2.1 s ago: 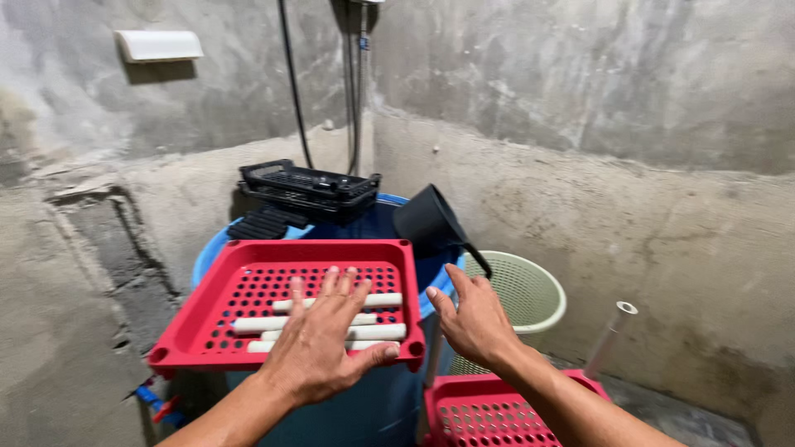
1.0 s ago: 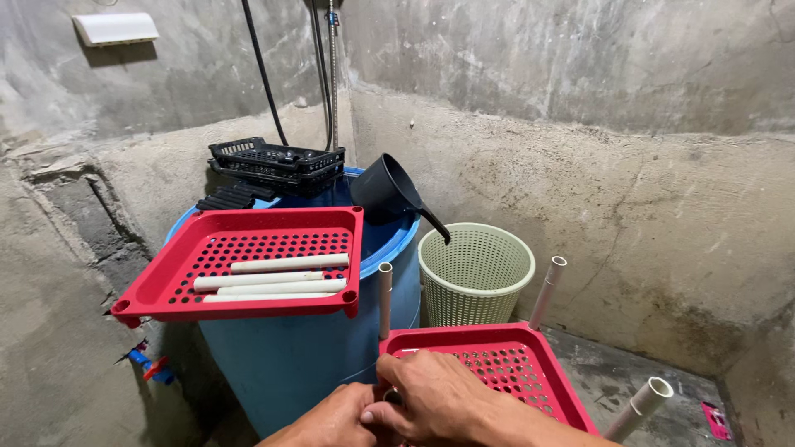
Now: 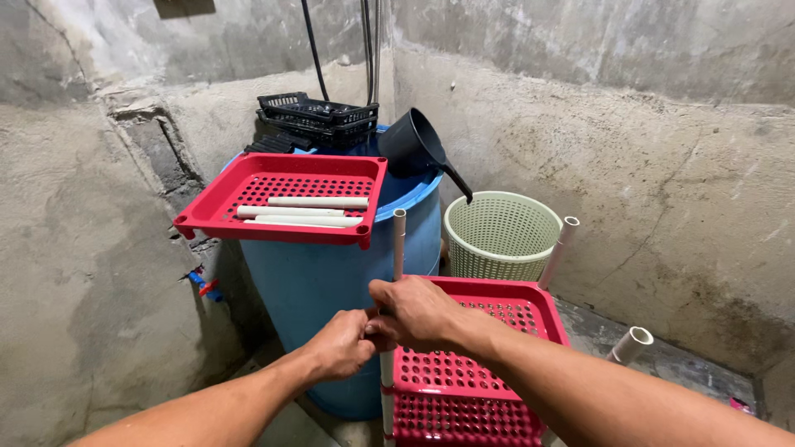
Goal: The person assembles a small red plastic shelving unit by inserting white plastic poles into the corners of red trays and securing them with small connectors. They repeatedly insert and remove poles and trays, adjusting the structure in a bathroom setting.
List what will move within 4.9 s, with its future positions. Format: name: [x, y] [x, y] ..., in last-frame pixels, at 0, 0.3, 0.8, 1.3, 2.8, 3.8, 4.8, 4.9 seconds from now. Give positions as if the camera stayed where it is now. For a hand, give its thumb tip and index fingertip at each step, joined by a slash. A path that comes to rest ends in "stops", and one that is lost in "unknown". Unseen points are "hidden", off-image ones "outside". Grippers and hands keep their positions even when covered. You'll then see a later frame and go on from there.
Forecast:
white plastic pole: [386, 358] [388, 356] [371, 347] [370, 350] [373, 362] [370, 359] [367, 349] [371, 361]
left hand: [368, 346]/[389, 342] [386, 339]/[388, 331] [385, 343]/[386, 331] [385, 339]/[395, 334] [384, 344]/[387, 334] [374, 339]/[378, 341] [366, 330]/[386, 314] [372, 340]/[371, 330]
right hand: [371, 326]/[391, 309] [380, 333]/[393, 313] [356, 332]/[378, 305] [364, 306]/[406, 325] [378, 336]/[382, 323] [363, 325]/[390, 324] [363, 356]/[380, 335] [367, 348]/[388, 334]

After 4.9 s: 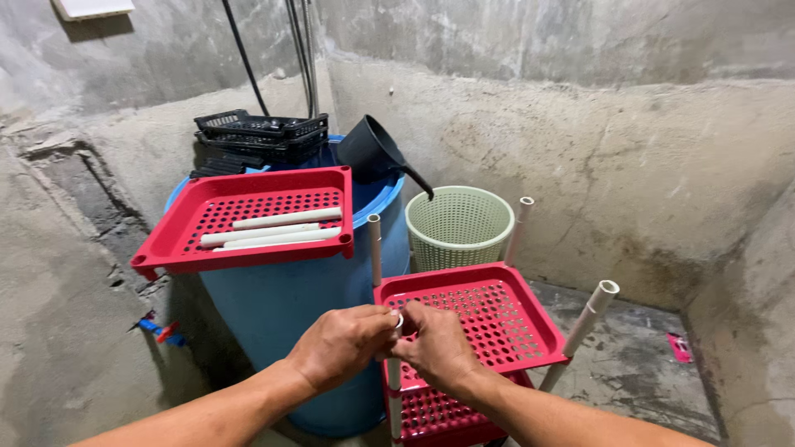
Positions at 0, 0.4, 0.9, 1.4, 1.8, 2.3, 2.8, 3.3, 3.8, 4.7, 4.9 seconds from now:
left hand: [389, 340]/[386, 331] [391, 336]/[380, 330] [382, 343]/[392, 322] [393, 334]/[395, 315] [400, 335]/[386, 317] [398, 336]/[406, 316] [407, 329]/[400, 317] [399, 332]/[405, 313] [402, 335]/[385, 312] [406, 339]/[402, 300] [396, 336]/[396, 316]
right hand: [382, 350]/[400, 332] [387, 337]/[398, 335] [380, 371]/[410, 335] [390, 338]/[397, 329] [395, 346]/[386, 334] [387, 349]/[404, 331] [402, 339]/[402, 327] [392, 344]/[410, 330] stops

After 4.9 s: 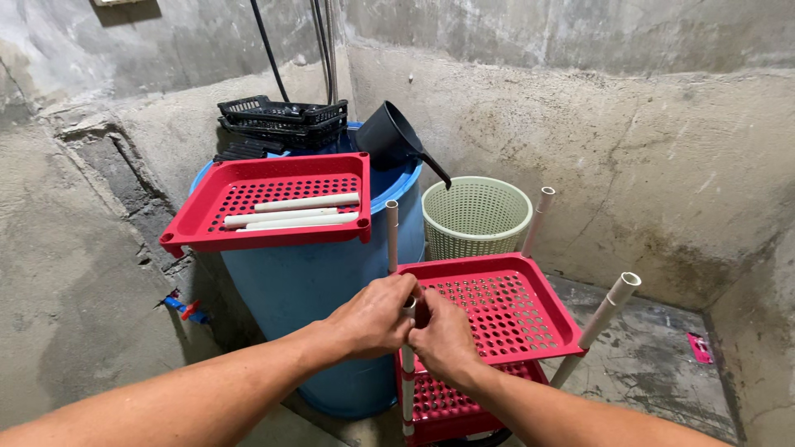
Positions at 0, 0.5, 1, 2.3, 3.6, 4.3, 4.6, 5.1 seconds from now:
white plastic pole: [407, 339] [401, 337] [407, 339] [405, 339] [388, 174] [316, 199] [314, 204] [327, 206]
left hand: [411, 318]/[411, 298] [417, 313]/[394, 294] [420, 318]/[406, 299] [422, 309]/[396, 302] [351, 200]/[359, 165] [273, 202]/[293, 190] [277, 210]/[285, 202] [292, 209]/[298, 203]
right hand: [408, 326]/[413, 310] [405, 324]/[395, 321] [413, 322]/[419, 321] [386, 331]/[395, 304] [411, 147]/[435, 133] [329, 192]/[325, 192] [325, 192]/[325, 198] [337, 188]/[329, 188]

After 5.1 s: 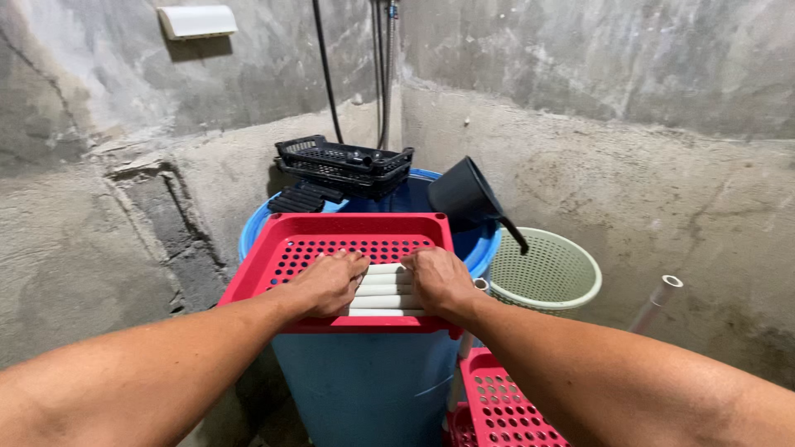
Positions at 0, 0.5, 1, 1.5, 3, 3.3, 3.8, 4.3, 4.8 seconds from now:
left hand: [354, 282]/[359, 272] [506, 284]/[512, 254] [755, 430]/[743, 376] outside/[790, 434] [777, 446]/[771, 434] outside/[781, 428] outside/[756, 445] outside outside
right hand: [413, 265]/[402, 262] [522, 254]/[530, 256] [766, 409]/outside outside outside outside outside [766, 423]/outside [763, 418]/[794, 433]

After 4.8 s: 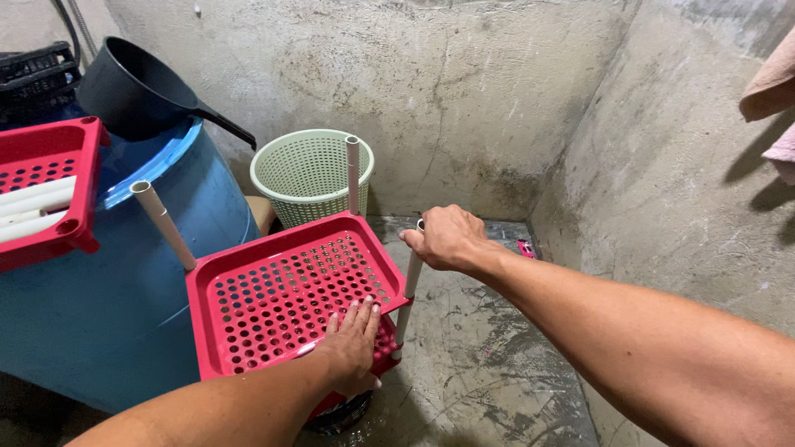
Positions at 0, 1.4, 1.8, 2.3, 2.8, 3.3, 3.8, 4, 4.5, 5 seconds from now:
white plastic pole: [414, 263] [413, 262] [414, 264] [413, 262] [410, 227] [427, 195] [425, 206] [417, 207] [379, 216] [285, 197]
left hand: [375, 387]/[373, 305] [369, 390]/[374, 304] [371, 390]/[375, 302] [362, 391]/[375, 303] [361, 376]/[379, 301] [371, 396]/[375, 314] [379, 395]/[369, 310] [380, 392]/[375, 308] [381, 336]/[339, 262] [292, 266]/[250, 208]
right hand: [401, 237]/[429, 242] [404, 244]/[438, 242] [408, 255]/[429, 235] [402, 247]/[426, 240] [410, 176]/[434, 185] [415, 140]/[443, 154] [410, 152]/[436, 160] [404, 164]/[435, 170] [386, 185]/[386, 172] [283, 122]/[286, 137]

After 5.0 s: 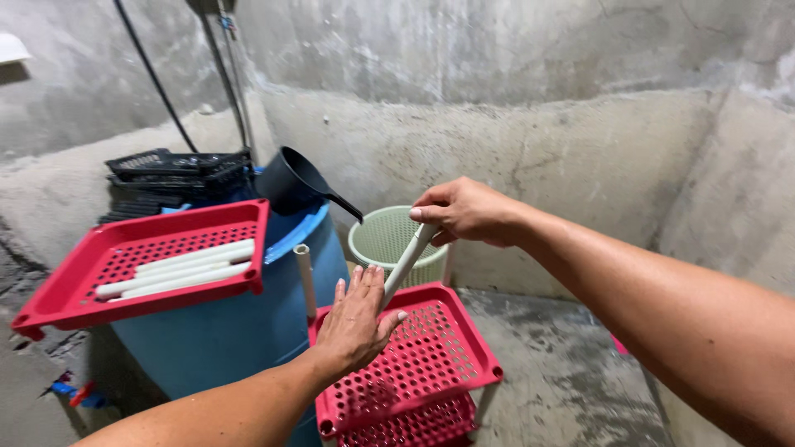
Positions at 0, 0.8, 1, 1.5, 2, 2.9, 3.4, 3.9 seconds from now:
white plastic pole: [405, 261] [236, 242] [195, 248] [198, 276] [178, 286] stops
left hand: [402, 314]/[376, 267] [211, 254]/[207, 239] [182, 260]/[177, 244] [162, 278]/[164, 257] [237, 243]/[207, 189] [433, 251]/[407, 189] [458, 251]/[433, 195] [447, 264]/[433, 215]
right hand: [415, 210]/[412, 219] [276, 254]/[256, 191] [217, 279]/[220, 214] [201, 281]/[222, 221] [249, 249]/[270, 186] [455, 241]/[485, 183] [467, 235]/[479, 183] [453, 227]/[462, 186]

